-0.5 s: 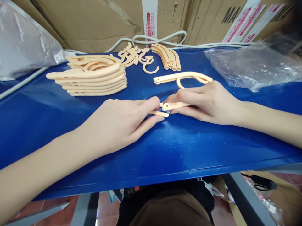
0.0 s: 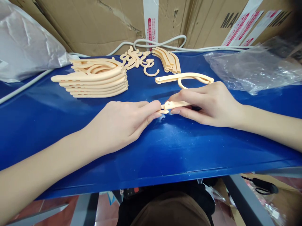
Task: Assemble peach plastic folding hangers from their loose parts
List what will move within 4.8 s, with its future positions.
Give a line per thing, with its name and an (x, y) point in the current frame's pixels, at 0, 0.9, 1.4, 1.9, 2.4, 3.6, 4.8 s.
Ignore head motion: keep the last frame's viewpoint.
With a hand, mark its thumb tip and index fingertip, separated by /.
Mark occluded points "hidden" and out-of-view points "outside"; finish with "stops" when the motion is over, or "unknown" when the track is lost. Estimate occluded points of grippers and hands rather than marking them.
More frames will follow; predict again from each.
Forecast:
peach folding hanger: (188, 89) (187, 92) (186, 96) (186, 96) (185, 98) stops
small curved peach clip: (161, 111) (161, 110) (158, 119) (158, 116) (157, 118) (156, 117) (155, 119)
left hand: (159, 115)/(154, 116) (158, 111)/(157, 114) (162, 118)/(149, 121) (162, 116)/(149, 119) (166, 120)/(151, 119) (169, 120)/(147, 120) (169, 124)/(149, 122)
right hand: (174, 111)/(164, 105) (174, 114)/(164, 110) (173, 117)/(164, 111) (173, 118)/(166, 113) (172, 120)/(166, 114) stops

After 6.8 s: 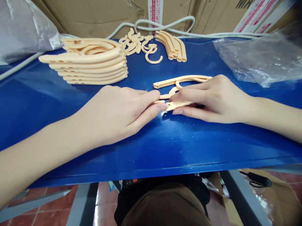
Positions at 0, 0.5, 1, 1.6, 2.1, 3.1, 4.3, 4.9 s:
left hand: (162, 103)/(151, 110) (164, 104)/(148, 111) (156, 107)/(146, 112) (158, 107)/(144, 114) (157, 105)/(150, 112) (154, 105)/(150, 111) (156, 107)/(147, 114) (157, 108)/(146, 113)

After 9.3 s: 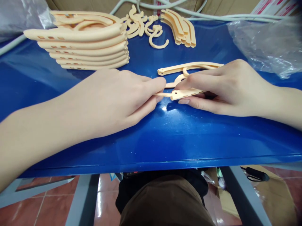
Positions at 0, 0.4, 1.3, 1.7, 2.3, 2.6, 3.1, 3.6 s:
left hand: (160, 96)/(147, 104) (162, 97)/(148, 107) (161, 101)/(146, 104) (161, 100)/(144, 104) (167, 99)/(152, 104) (170, 99)/(154, 102) (170, 102)/(155, 104) (168, 101)/(152, 105)

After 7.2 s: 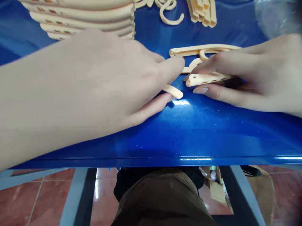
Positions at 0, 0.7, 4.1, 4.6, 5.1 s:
peach folding hanger: (215, 62) (220, 59) (212, 63) (212, 63) (219, 62)
small curved peach clip: hidden (170, 87) hidden hidden (186, 89)
right hand: (208, 92)/(184, 79) (202, 92)/(186, 84) (271, 64)/(197, 80) (197, 101)/(180, 77) (209, 91)/(190, 82)

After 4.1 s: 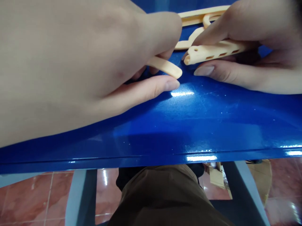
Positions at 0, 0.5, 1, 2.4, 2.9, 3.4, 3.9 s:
peach folding hanger: (219, 33) (221, 32) (232, 24) hidden hidden hidden hidden
small curved peach clip: hidden hidden (184, 69) (182, 43) (179, 60) hidden (189, 48)

